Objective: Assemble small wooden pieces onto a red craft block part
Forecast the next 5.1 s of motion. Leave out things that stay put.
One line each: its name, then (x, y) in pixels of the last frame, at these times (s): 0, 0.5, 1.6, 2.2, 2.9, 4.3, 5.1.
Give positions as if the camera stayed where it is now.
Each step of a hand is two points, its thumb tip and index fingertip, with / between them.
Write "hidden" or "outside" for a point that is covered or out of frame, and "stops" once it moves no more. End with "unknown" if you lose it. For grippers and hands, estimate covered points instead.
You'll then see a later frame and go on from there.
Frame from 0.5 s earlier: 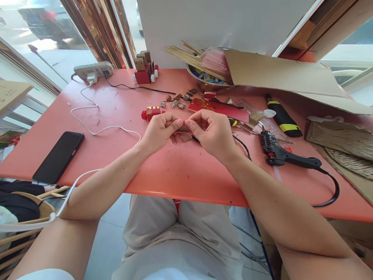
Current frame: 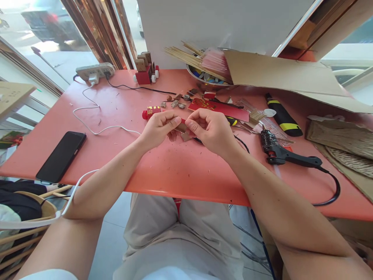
small red and brown folded cardboard piece: (183, 127) (182, 129) (187, 121) (183, 118) (184, 120) (189, 114) (187, 118)
left hand: (194, 117)/(177, 128) (198, 114)/(175, 131) (195, 127)/(181, 122) (184, 111)/(179, 117) (194, 115)/(177, 126) (195, 128)/(178, 115) (183, 115)/(185, 116)
right hand: (178, 122)/(186, 128) (182, 126)/(192, 136) (173, 130)/(179, 120) (181, 121)/(177, 110) (176, 129)/(172, 117) (182, 120)/(183, 110) (182, 124)/(178, 116)

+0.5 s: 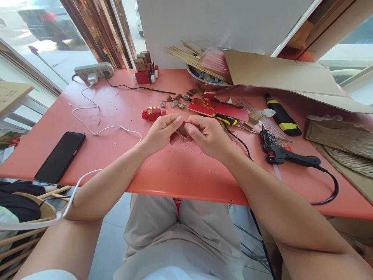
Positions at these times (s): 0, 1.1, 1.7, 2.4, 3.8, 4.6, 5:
small red and brown folded cardboard piece: (182, 129) (187, 121) (183, 118) (184, 120) (189, 114) (187, 118) (187, 118)
left hand: (198, 114)/(175, 131) (195, 127)/(181, 122) (184, 111)/(179, 117) (194, 115)/(177, 126) (196, 128)/(178, 115) (183, 115)/(185, 117) (184, 113)/(183, 115)
right hand: (182, 126)/(192, 136) (173, 130)/(179, 120) (181, 121)/(177, 111) (176, 129)/(172, 117) (182, 120)/(183, 110) (182, 124)/(178, 116) (182, 125)/(178, 118)

